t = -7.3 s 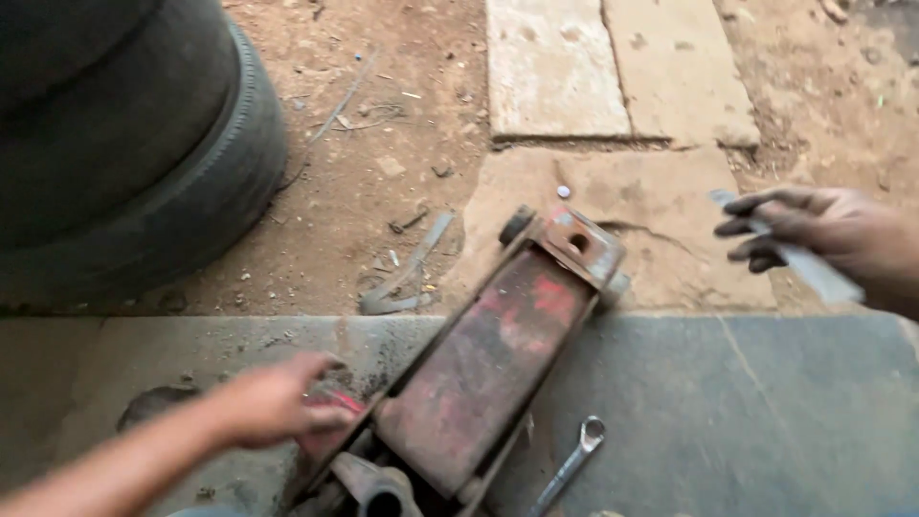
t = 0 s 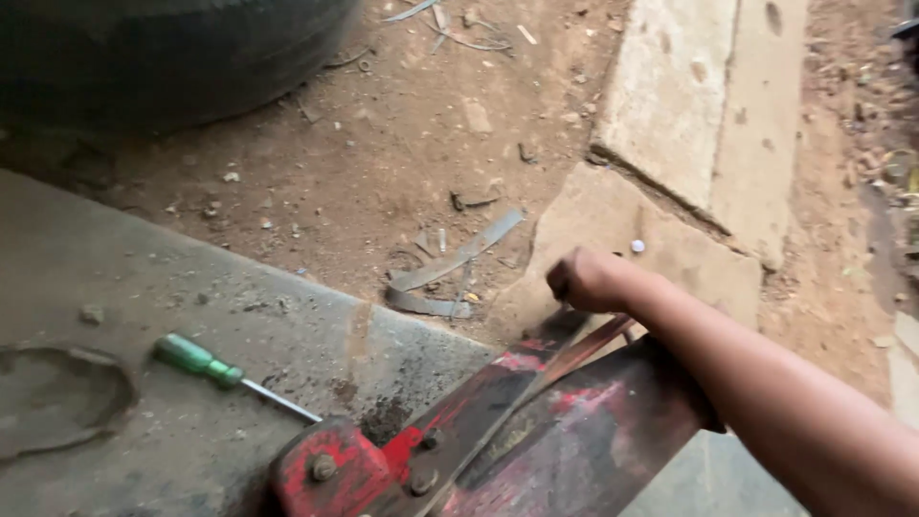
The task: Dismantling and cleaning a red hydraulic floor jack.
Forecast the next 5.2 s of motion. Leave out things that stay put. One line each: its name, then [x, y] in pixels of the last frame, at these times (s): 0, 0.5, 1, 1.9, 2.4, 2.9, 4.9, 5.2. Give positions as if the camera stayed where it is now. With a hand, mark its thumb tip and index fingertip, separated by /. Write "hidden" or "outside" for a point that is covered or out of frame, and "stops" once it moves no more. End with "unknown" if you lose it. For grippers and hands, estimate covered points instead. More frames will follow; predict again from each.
thin flat metal blade: hidden hidden [774, 403] [711, 436] [669, 509] stops
small cleaning brush: hidden hidden hidden hidden hidden hidden [748, 378] outside
right hand: [571, 300]/[574, 299] [578, 283]/[581, 284] [768, 413]/[768, 413] [722, 452]/[723, 449] outside outside [749, 388]/[737, 370] outside

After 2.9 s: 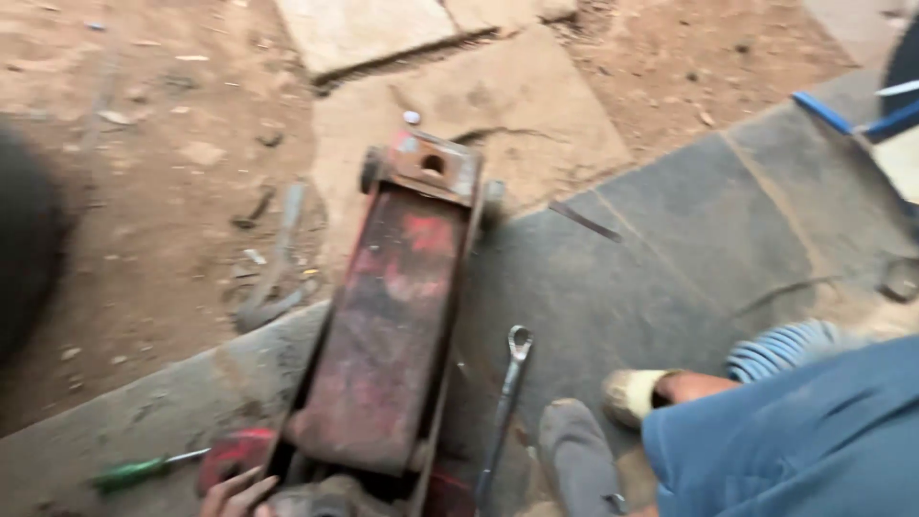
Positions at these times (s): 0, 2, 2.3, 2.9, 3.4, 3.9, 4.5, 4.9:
small cleaning brush: hidden [449, 164] [437, 337] [468, 309] [457, 325] [407, 390] [389, 328] [442, 510]
right hand: [721, 425]/[713, 413] [449, 171]/[443, 165] [460, 346]/[441, 340] [477, 299]/[470, 298] [476, 326]/[458, 317] [421, 383]/[409, 373] [393, 336]/[387, 323] [464, 502]/[444, 488]

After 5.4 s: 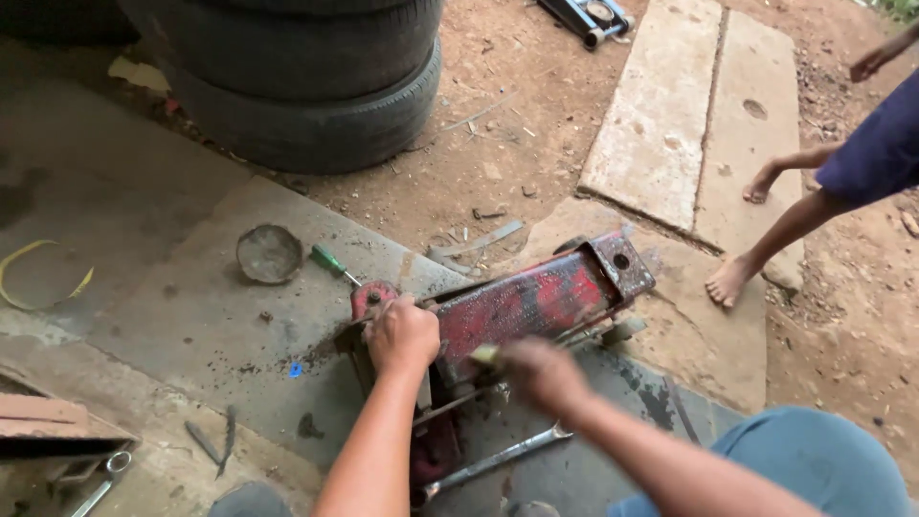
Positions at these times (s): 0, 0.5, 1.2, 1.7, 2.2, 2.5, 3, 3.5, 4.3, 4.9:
small cleaning brush: [488, 359] [511, 344] [530, 339] [542, 336] [478, 363] [630, 299] [623, 298] [597, 272] [469, 308] [574, 303]
left hand: [424, 305]/[413, 303] [423, 307]/[419, 312] [524, 391]/[513, 377] [472, 387]/[463, 382] [474, 336]/[466, 329] [476, 334]/[468, 331] [475, 334]/[467, 326] [477, 334]/[469, 326] [462, 304]/[466, 287] [461, 300]/[468, 286]
right hand: [513, 381]/[504, 360] [534, 359]/[530, 342] unknown

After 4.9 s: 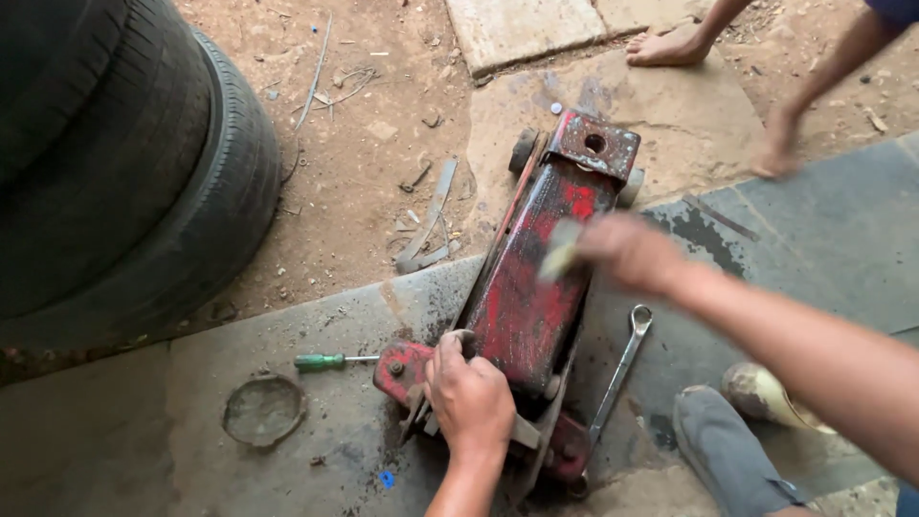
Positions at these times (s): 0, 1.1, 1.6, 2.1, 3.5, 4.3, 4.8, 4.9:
small cleaning brush: [563, 250] hidden hidden hidden hidden [745, 285] [754, 346] [758, 341]
cream plastic cup: [768, 395] [768, 395] [768, 395] [768, 395] [768, 395] [768, 395] [768, 395] [770, 360]
left hand: [469, 360]/[462, 336] [453, 349]/[433, 336] [452, 344]/[426, 338] [449, 343]/[429, 341] [447, 330]/[433, 324] [477, 338]/[456, 335] [472, 333]/[447, 325] [476, 335]/[450, 327]
right hand: [602, 276]/[574, 271] [473, 308]/[470, 310] [461, 325]/[463, 325] [454, 319]/[454, 320] [591, 350]/[559, 339] [760, 303]/[748, 287] [757, 368]/[755, 360] [746, 356]/[743, 348]

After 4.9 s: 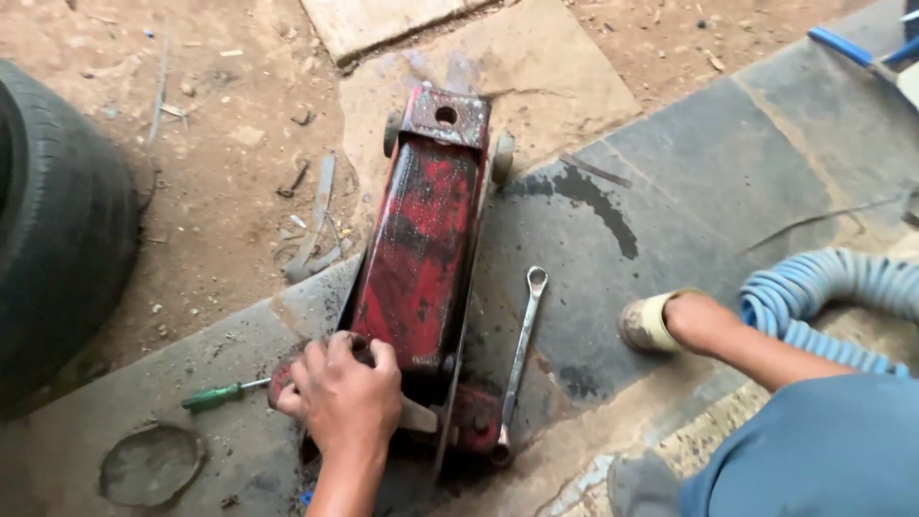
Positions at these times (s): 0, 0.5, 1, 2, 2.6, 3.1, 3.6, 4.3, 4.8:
red hydraulic floor jack: [414, 280] [423, 306] [431, 305] [437, 312] [438, 298] [438, 296] [435, 284] [442, 280] [442, 271]
small cleaning brush: [670, 304] [683, 274] [697, 239] [534, 163] [535, 186] [544, 171] [551, 193] [534, 255] [542, 222]
cream plastic cup: [656, 323] [661, 296] [686, 249] stops
left hand: [374, 346]/[349, 342] [388, 358]/[359, 354] [391, 360]/[367, 360] [407, 359]/[388, 365] [407, 360]/[391, 368] [401, 353]/[386, 363] [399, 341]/[383, 350] [404, 338]/[392, 348] [405, 334]/[392, 348]
right hand: [663, 321]/[660, 313] [644, 284]/[642, 279] [707, 234]/[709, 232] [540, 166]/[544, 171] [531, 201]/[538, 208] [544, 184]/[544, 188] [554, 200]/[550, 200] [535, 262]/[536, 261] [541, 233]/[543, 235]

